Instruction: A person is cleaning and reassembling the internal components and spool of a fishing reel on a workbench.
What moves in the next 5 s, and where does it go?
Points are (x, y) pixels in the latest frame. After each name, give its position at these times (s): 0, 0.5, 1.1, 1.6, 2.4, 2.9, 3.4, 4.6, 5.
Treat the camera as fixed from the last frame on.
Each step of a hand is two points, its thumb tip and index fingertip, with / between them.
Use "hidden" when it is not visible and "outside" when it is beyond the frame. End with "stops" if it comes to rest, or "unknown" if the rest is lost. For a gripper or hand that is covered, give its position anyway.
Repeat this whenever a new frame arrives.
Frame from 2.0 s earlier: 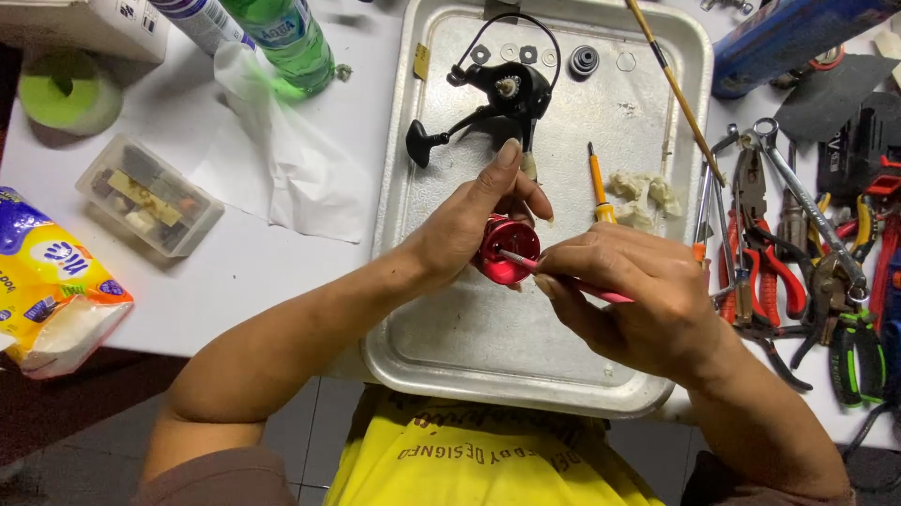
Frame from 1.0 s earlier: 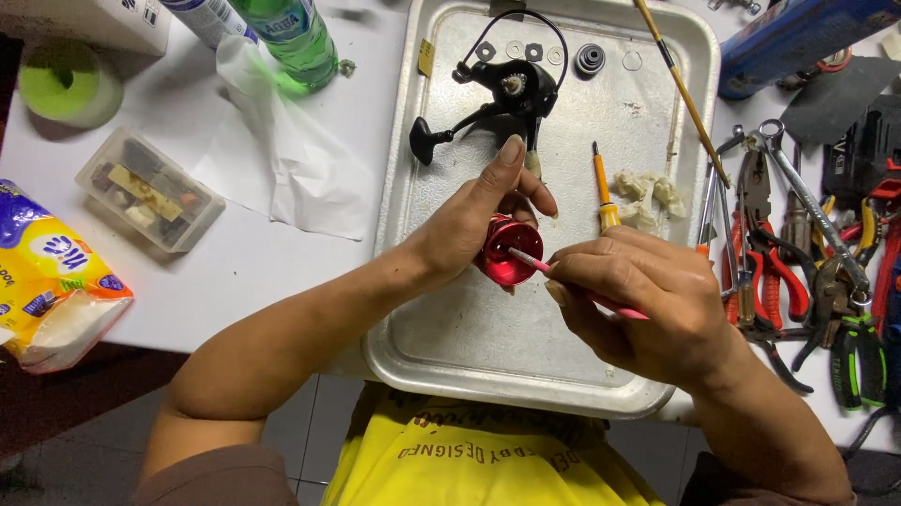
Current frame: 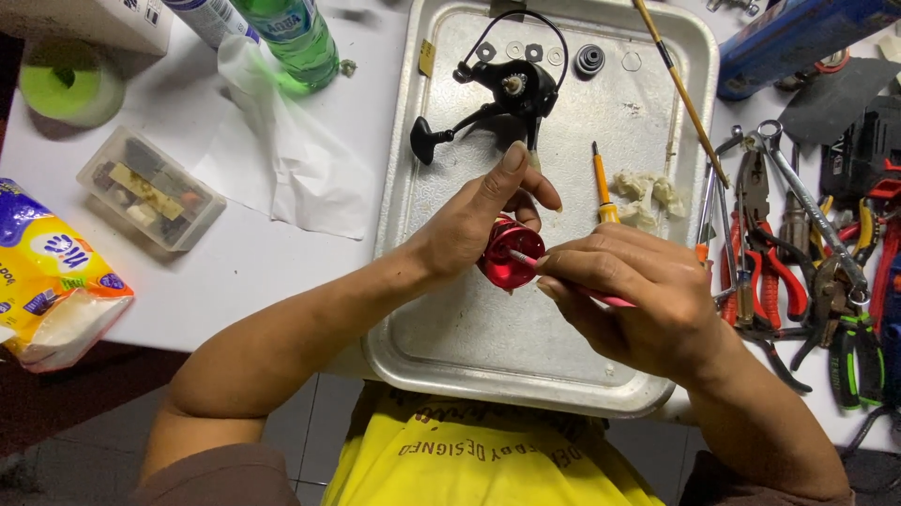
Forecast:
red metal spool: (512, 254) (511, 254) (511, 252) (510, 252) (511, 253) (509, 251) (480, 205) (477, 201) (466, 190)
small pink-handled brush: (570, 280) (557, 295) (579, 293) (568, 288) (576, 287) (572, 288) (704, 258) (570, 295) (569, 298)
left hand: (512, 151)/(556, 209) (510, 148)/(553, 207) (505, 149)/(553, 200) (504, 150)/(552, 202) (508, 152)/(554, 201) (507, 149)/(551, 197) (450, 94)/(523, 144) (440, 89)/(522, 144) (418, 71)/(513, 128)
right hand: (539, 281)/(543, 266) (538, 303)/(536, 282) (560, 292)/(557, 277) (546, 288)/(547, 277) (555, 286)/(554, 275) (552, 287)/(552, 276) (700, 280)/(673, 254) (560, 302)/(574, 290) (552, 305)/(571, 292)

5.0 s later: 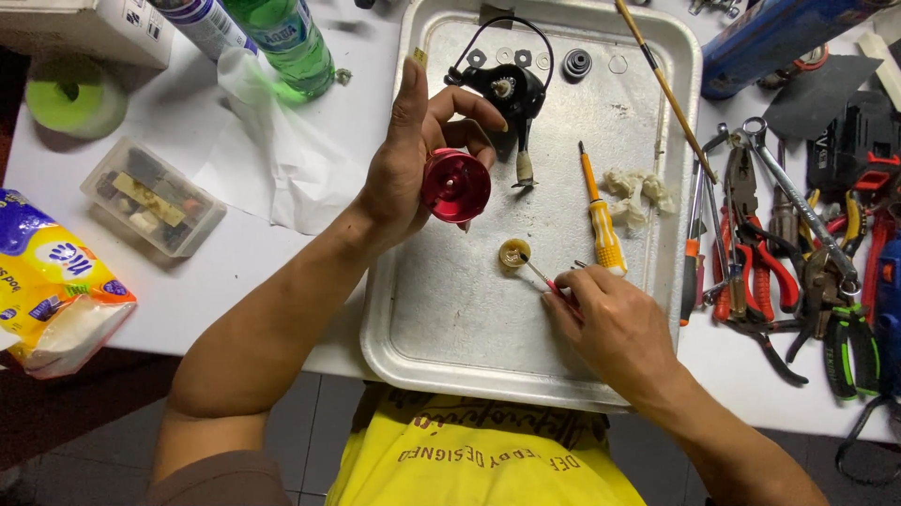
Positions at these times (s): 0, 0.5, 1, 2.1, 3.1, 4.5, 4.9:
red metal spool: (455, 187) (448, 182) (462, 197) (644, 137) (550, 165) (654, 195) (645, 213)
black fishing reel body: (507, 93) (507, 93) (507, 93) (507, 93) (500, 92) (490, 164) (465, 167)
left hand: (403, 72)/(498, 127) (389, 69)/(490, 122) (407, 91)/(508, 129) (450, 109)/(448, 127) (461, 107)/(469, 60) (451, 83)/(526, 84) (416, 74)/(486, 111)
right hand: (546, 302)/(564, 289) (540, 306)/(561, 287) (538, 280)/(574, 240) (620, 165)/(637, 108) (549, 191)/(524, 154) (681, 249)/(608, 165) (635, 270)/(608, 181)

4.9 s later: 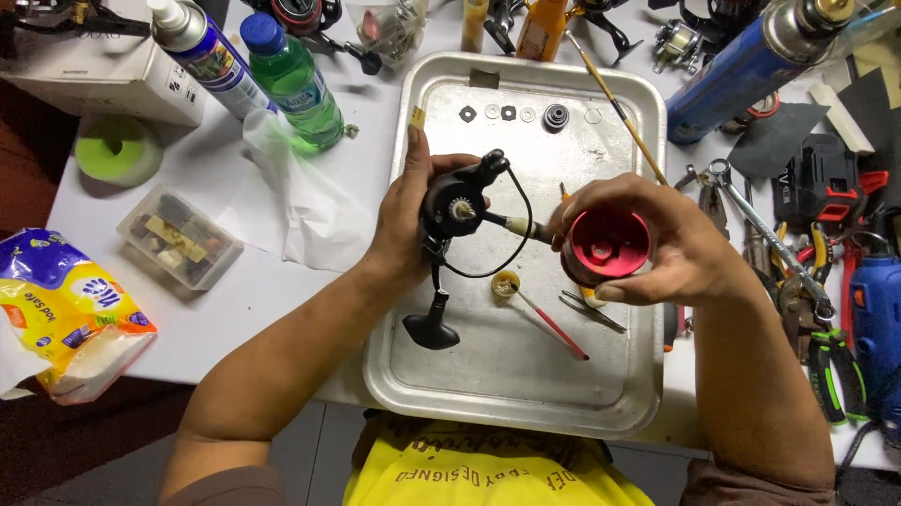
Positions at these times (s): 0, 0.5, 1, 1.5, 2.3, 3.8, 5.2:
red metal spool: (608, 245) (615, 233) (657, 193) (672, 177) (608, 215) (541, 229) (505, 202)
black fishing reel body: (458, 208) (430, 210) (462, 206) (496, 226) (490, 217) (493, 218) (466, 196)
left hand: (414, 133)/(475, 161) (363, 144)/(437, 163) (430, 160)/(505, 179) (486, 267)/(515, 196) (515, 257)/(484, 175) (517, 260)/(499, 180) (493, 251)/(464, 163)
right hand: (603, 295)/(575, 218) (650, 251)/(574, 214) (688, 207)/(633, 156) (699, 199)/(644, 144) (571, 255)/(600, 171) (534, 298)/(573, 179) (651, 211)/(682, 147)

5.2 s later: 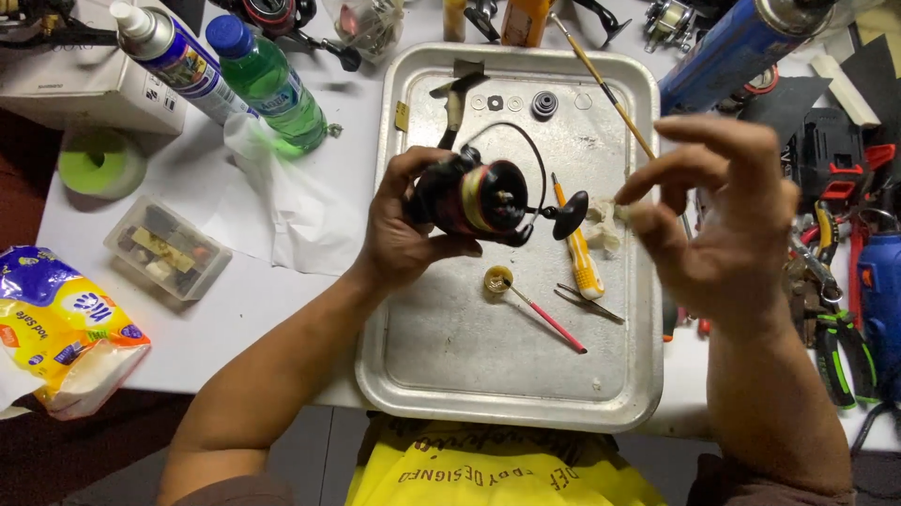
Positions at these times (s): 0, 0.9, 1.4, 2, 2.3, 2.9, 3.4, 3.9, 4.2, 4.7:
red metal spool: (489, 198) (348, 106) (444, 171) (451, 199) (379, 135) (410, 158) (405, 158) (438, 185) stops
black fishing reel body: (448, 194) (364, 139) (432, 179) (441, 198) (374, 144) (394, 152) (391, 151) (407, 181) stops
crumpled stained tissue: (604, 226) (606, 203) (541, 205) stops
black drag washer: (447, 105) (447, 105) (447, 105) (447, 105) (447, 105) hidden hidden (479, 175) (440, 192) (435, 185)
left hand: (479, 249)/(443, 160) (361, 167)/(385, 119) (458, 226)/(427, 150) (467, 247)/(461, 173) (420, 174)/(373, 112) (439, 185)/(394, 119) (436, 181)/(386, 120) (448, 192)/(412, 146) stops
right hand: (635, 203)/(665, 133) (642, 205)/(628, 196) (536, 224)/(522, 144) (541, 195)/(535, 161) (494, 84)/(501, 79) (467, 102)/(460, 103) (474, 87)/(480, 82) (504, 180)/(507, 171) (462, 194)/(466, 188) (452, 193)/(458, 185)

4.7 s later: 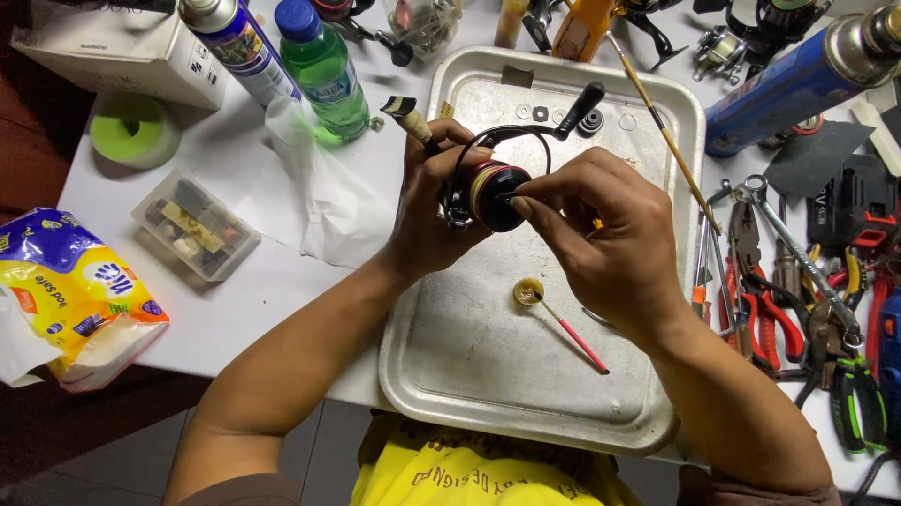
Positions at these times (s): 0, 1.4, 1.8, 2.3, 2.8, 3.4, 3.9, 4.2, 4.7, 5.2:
red metal spool: (497, 195) (495, 194) (497, 198) (477, 161) (491, 180) (481, 174) (513, 196) (526, 214) (532, 219) (534, 218)
black fishing reel body: (465, 190) (463, 190) (464, 195) (460, 165) (461, 178) (462, 175) (481, 192) (490, 204) (495, 211) (498, 213)
crumpled stained tissue: (637, 234) (637, 234) (637, 234) (637, 234) (637, 234) (637, 234) (637, 234) (654, 234) (585, 223) (578, 230)
black drag washer: (510, 198) hidden hidden (477, 166) (494, 183) (481, 175) (523, 198) hidden hidden hidden
left hand: (506, 203)/(481, 155) (507, 206)/(479, 157) (513, 212)/(482, 158) (502, 195)/(460, 131) (506, 202)/(471, 146) (506, 203)/(468, 141) (508, 209)/(497, 158) (522, 226)/(511, 174) (519, 224)/(519, 183) (530, 228)/(522, 183)
right hand: (518, 206)/(526, 199) (510, 203)/(517, 187) (513, 213)/(519, 188) (586, 170)/(586, 164) (505, 229)/(499, 193) (594, 189)/(602, 208) (648, 207)/(657, 191) (646, 247)/(662, 230) (568, 245)/(577, 220) (557, 228)/(562, 226)

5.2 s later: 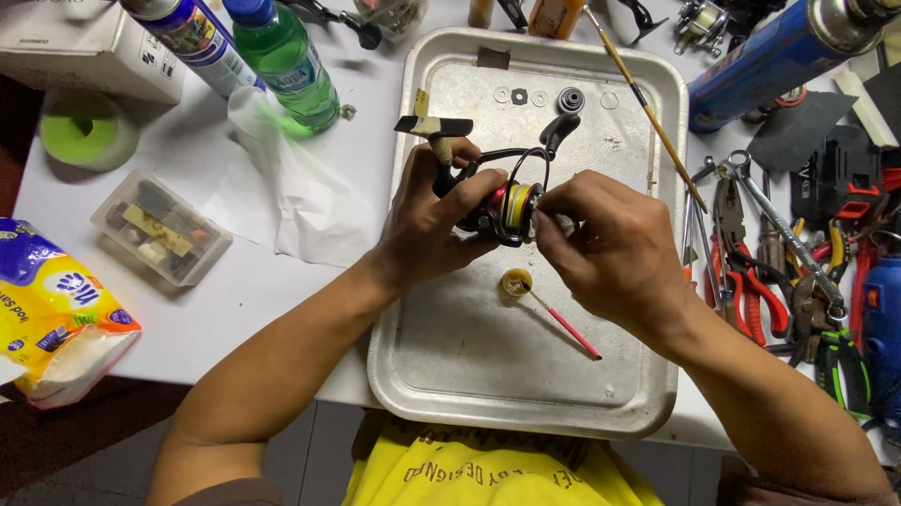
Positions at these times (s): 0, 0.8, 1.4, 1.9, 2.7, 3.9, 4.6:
red metal spool: (515, 208) (505, 197) (490, 194) (474, 180) (423, 139) (443, 147) (453, 151)
black fishing reel body: (477, 204) (466, 194) (466, 190) (463, 183) (411, 145) (423, 147) (427, 153)
crumpled stained tissue: (555, 224) (650, 214) (622, 229) stops
black drag washer: hidden hidden (493, 198) (474, 183) (423, 139) (445, 150) (456, 152)
silver drag washer: (501, 96) (501, 96) (501, 96) (501, 96) (501, 96) (581, 5) (481, 120)
left hand: (512, 218)/(501, 172) (498, 209)/(480, 158) (507, 231)/(485, 160) (495, 235)/(484, 152) (461, 166)/(419, 111) (471, 172)/(432, 118) (477, 174)/(439, 120)
right hand: (538, 218)/(544, 216) (638, 203)/(645, 198) (627, 184)/(636, 164) (596, 172)/(612, 150) (516, 107)/(519, 81) (590, 0)/outside (490, 111)/(499, 104)

